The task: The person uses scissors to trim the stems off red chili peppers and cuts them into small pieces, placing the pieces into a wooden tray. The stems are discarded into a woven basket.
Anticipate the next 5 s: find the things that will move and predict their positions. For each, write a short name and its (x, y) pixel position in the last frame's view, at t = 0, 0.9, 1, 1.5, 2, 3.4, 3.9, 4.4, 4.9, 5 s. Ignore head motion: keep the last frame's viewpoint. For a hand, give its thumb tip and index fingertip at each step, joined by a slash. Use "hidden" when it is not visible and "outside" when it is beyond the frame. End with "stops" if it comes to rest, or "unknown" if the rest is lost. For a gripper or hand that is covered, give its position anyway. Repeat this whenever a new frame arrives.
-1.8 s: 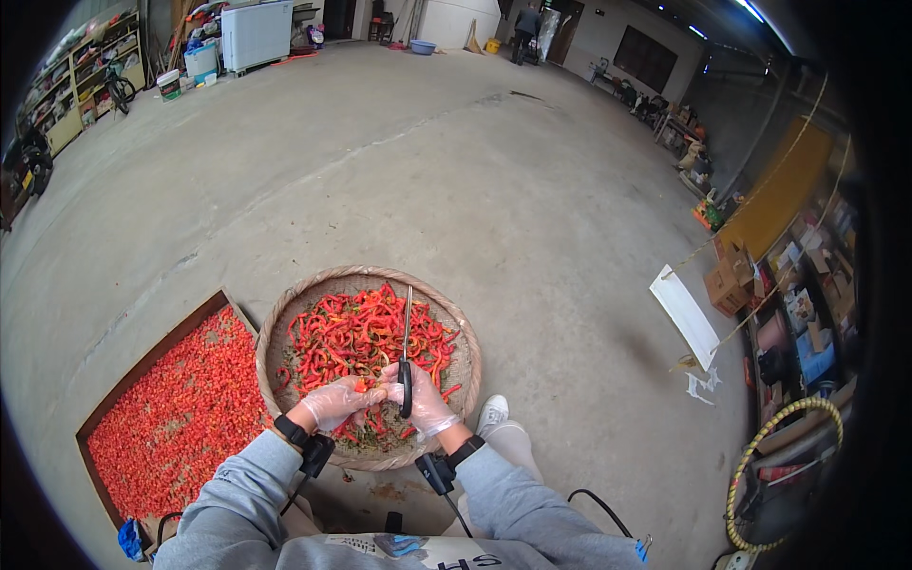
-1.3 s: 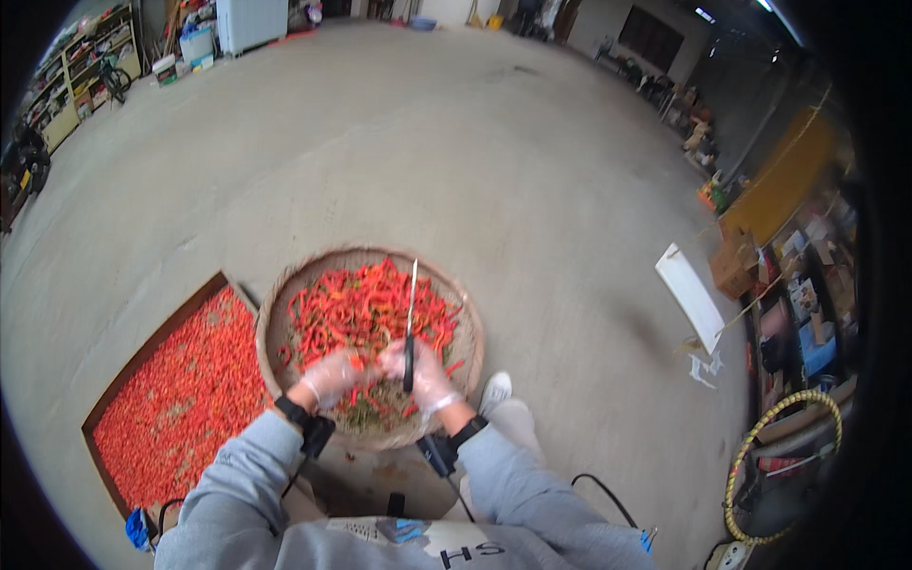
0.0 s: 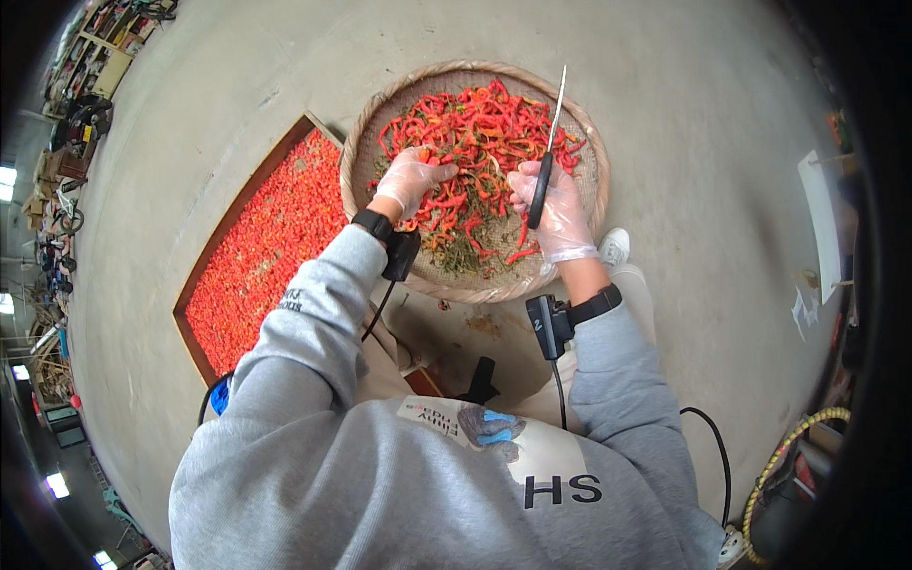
black-handled scissors: (549, 151) (535, 138) (535, 139) (526, 144) (470, 189) (548, 146) (570, 148) (532, 144) (508, 151) (507, 148)
bunch of red chili peppers: (426, 157) (431, 162) (423, 162) (449, 176) (382, 147) (421, 156) (437, 183) (440, 195) (444, 183) (437, 185)
left hand: (458, 167)/(454, 154) (441, 172)/(438, 142) (444, 171)/(441, 145) (480, 186)/(481, 173) (395, 121)/(410, 134) (440, 163)/(436, 159) (447, 199)/(444, 195) (462, 203)/(469, 186) (462, 196)/(455, 187) (462, 184)/(453, 168)
right hand: (513, 178)/(523, 168) (495, 159)/(512, 158) (497, 159)/(513, 159) (487, 163)/(501, 160) (471, 204)/(459, 213) (565, 141)/(509, 163) (584, 147)/(529, 163) (497, 176)/(509, 165) (478, 179)/(483, 175) (479, 172)/(480, 170)

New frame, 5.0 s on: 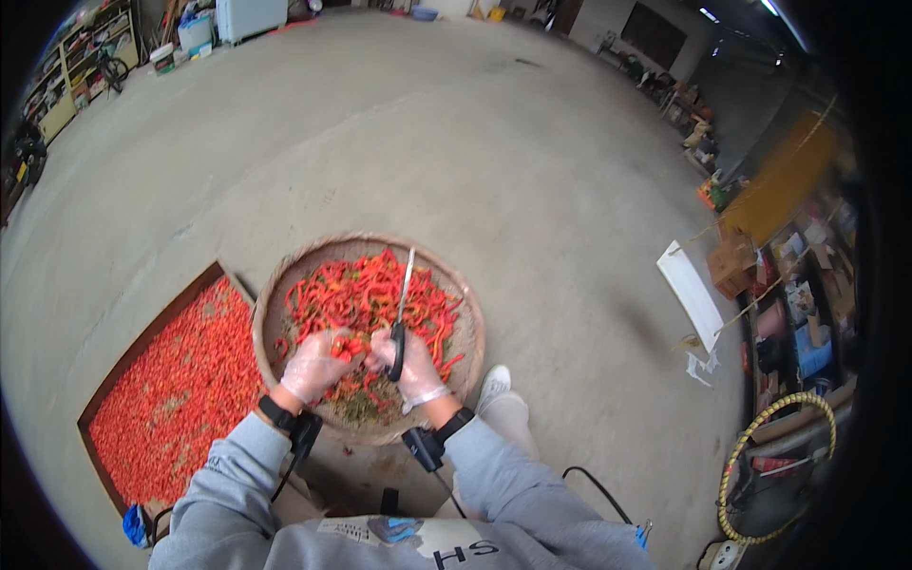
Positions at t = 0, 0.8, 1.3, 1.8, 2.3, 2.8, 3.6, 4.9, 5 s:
black-handled scissors: (400, 318) (359, 352) (358, 355) (362, 360) (360, 360) (358, 357) (363, 355) (437, 311) (440, 311)
bunch of red chili peppers: (345, 349) (303, 342) (296, 351) (296, 350) (294, 348) (298, 346) (302, 347) (308, 332) (312, 339)
left hand: (365, 348)/(357, 334) (316, 320)/(323, 322) (308, 325)/(320, 345) (311, 324)/(319, 346) (311, 323)/(323, 330) (314, 323)/(327, 323) (315, 320)/(313, 347) (318, 328)/(317, 329) (322, 338)/(319, 337)
right hand: (379, 338)/(379, 336) (354, 384)/(368, 371) (353, 392)/(377, 371) (355, 389)/(369, 378) (359, 377)/(358, 380) (371, 365)/(352, 392) (357, 385)/(380, 374) (447, 310)/(407, 326) (447, 311)/(410, 328)

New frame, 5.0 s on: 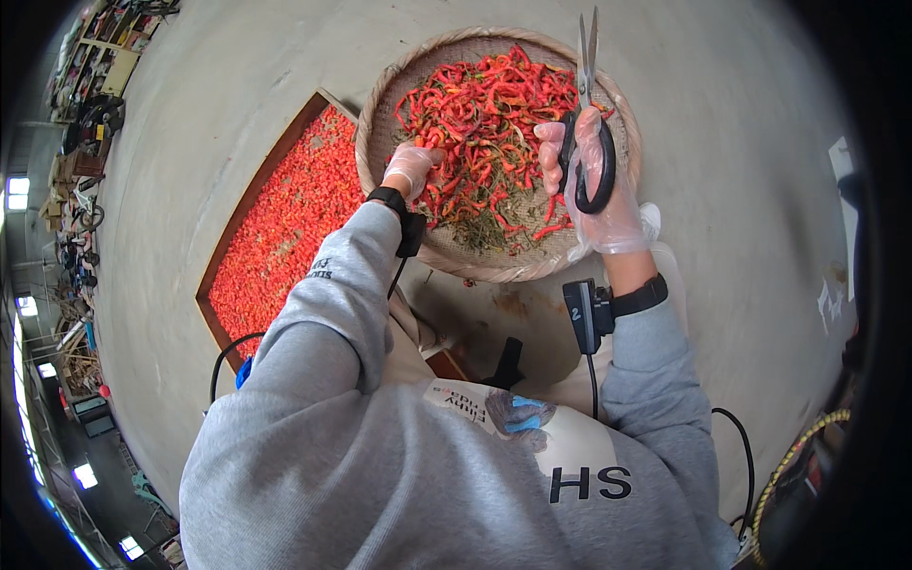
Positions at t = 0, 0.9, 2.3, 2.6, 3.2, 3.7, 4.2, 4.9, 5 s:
black-handled scissors: (586, 110) (565, 111) (487, 167) (487, 166) (482, 169) (512, 132) (533, 124) (547, 120) (546, 119)
bunch of red chili peppers: (430, 154) (428, 153) (406, 146) (406, 150) (393, 153) (384, 152) (393, 146) (437, 181) (433, 175)
left hand: (442, 152)/(439, 151) (442, 145)/(447, 147) (425, 121)/(434, 120) (428, 123)/(431, 128) (417, 130)/(427, 134) (406, 125)/(426, 123) (418, 142)/(415, 134) (435, 189)/(449, 182) (443, 182)/(453, 171)
right hand: (597, 111)/(544, 132) (553, 120)/(533, 140) (477, 192)/(499, 200) (472, 206)/(506, 196) (475, 205)/(494, 204) (534, 137)/(495, 184) (544, 125)/(506, 160) (550, 123)/(515, 156) (549, 123)/(516, 155)

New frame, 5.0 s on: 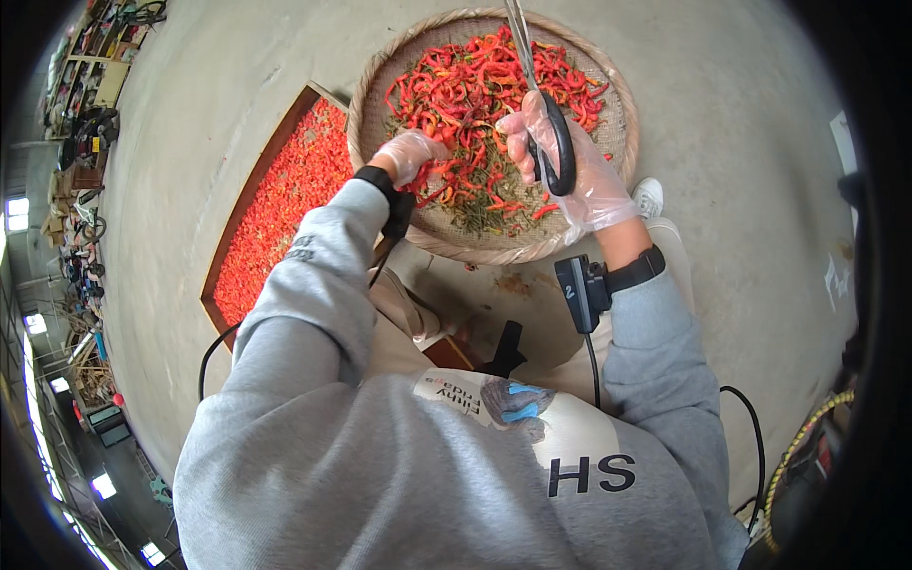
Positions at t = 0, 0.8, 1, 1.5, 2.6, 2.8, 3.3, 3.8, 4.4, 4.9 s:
black-handled scissors: (534, 93) (545, 79) (540, 87) (535, 84) (556, 83) (559, 81) (508, 92) (521, 88) (534, 90) (494, 101)
bunch of red chili peppers: (428, 160) (439, 154) (416, 134) (428, 141) (447, 174) (432, 156) (427, 151) (410, 137) (431, 183) (416, 151)
left hand: (438, 166)/(448, 154) (439, 169)/(446, 162) (437, 124)/(436, 129) (458, 138)/(462, 120) (436, 191)/(444, 190) (443, 154)/(450, 148) (440, 137)/(455, 127) (439, 134)/(434, 126) (448, 191)/(445, 187) (422, 116)/(441, 113)
right hand: (537, 96)/(506, 132) (530, 84)/(513, 115) (507, 112)/(511, 120) (497, 122)/(504, 112) (523, 106)/(529, 101) (522, 108)/(528, 104) (474, 134)/(486, 125) (484, 120)/(489, 119) (501, 123)/(510, 123) (470, 149)/(477, 137)

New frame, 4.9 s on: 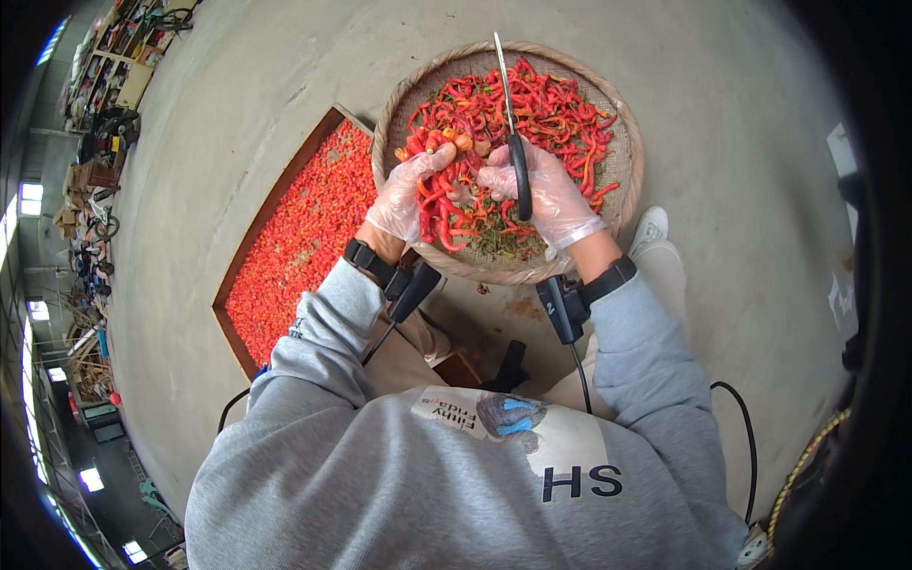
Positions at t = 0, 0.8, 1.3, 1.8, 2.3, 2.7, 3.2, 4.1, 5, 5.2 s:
black-handled scissors: (512, 131) (542, 120) (524, 119) (560, 111) (523, 219) (509, 302) (509, 334) (498, 263) (424, 258) (391, 236)
bunch of red chili peppers: (440, 174) (455, 170) (459, 172) (468, 180) (421, 195) (422, 289) (429, 322) (388, 335) (354, 341) (344, 325)
left hand: (447, 142)/(464, 140) (472, 162)/(478, 147) (475, 160)/(477, 148) (489, 173)/(493, 158) (439, 184)/(437, 169) (446, 285)/(443, 271) (448, 326)/(450, 308) (407, 327)/(417, 309) (360, 329)/(374, 315) (349, 311)/(357, 300)
right hand: (489, 173)/(495, 163) (512, 159)/(515, 147) (499, 165)/(501, 144) (521, 145)/(531, 131) (525, 233)/(517, 239) (507, 332)/(512, 330) (515, 348)/(509, 357) (461, 306)/(470, 283) (395, 301)/(408, 283) (367, 281)/(376, 267)

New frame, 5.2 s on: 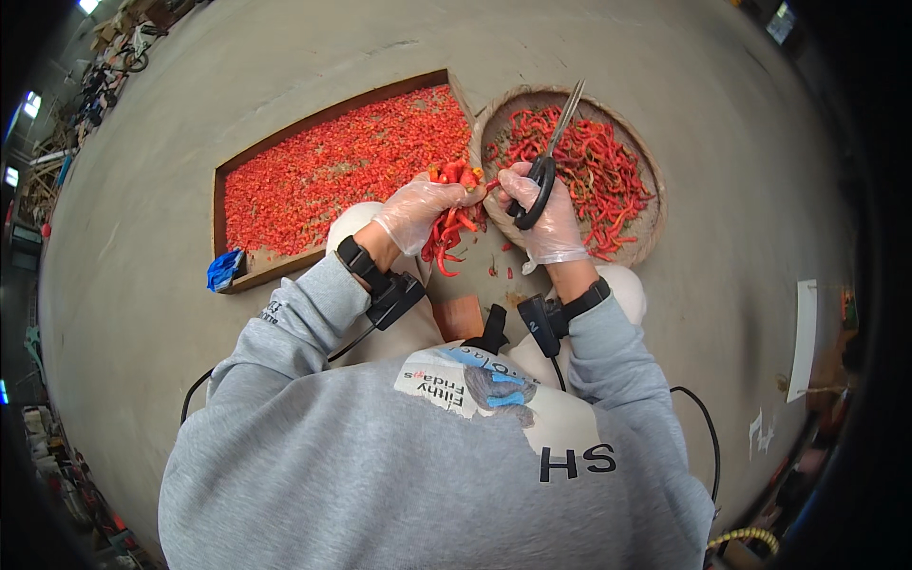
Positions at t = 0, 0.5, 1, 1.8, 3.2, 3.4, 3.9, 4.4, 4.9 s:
black-handled scissors: (549, 155) (465, 133) (434, 127) (438, 136) (438, 131) (436, 136) (441, 128) (442, 126) (437, 131)
bunch of red chili peppers: (453, 202) (397, 108) (369, 120) (376, 117) (379, 112) (377, 111) (383, 110) (391, 106) (380, 99)
left hand: (473, 190)/(476, 189) (410, 96)/(418, 102) (381, 108)/(382, 110) (390, 106)/(390, 112) (392, 101)/(392, 106) (391, 100)/(390, 102) (394, 101)/(394, 103) (398, 102)/(400, 102) (397, 105)/(390, 95)
right hand: (509, 175)/(514, 171) (460, 150)/(456, 160) (434, 150)/(435, 151) (434, 141)/(434, 161) (436, 139)/(438, 163) (436, 141)/(435, 163) (436, 136)/(439, 156) (436, 137)/(439, 151) (433, 137)/(432, 158)

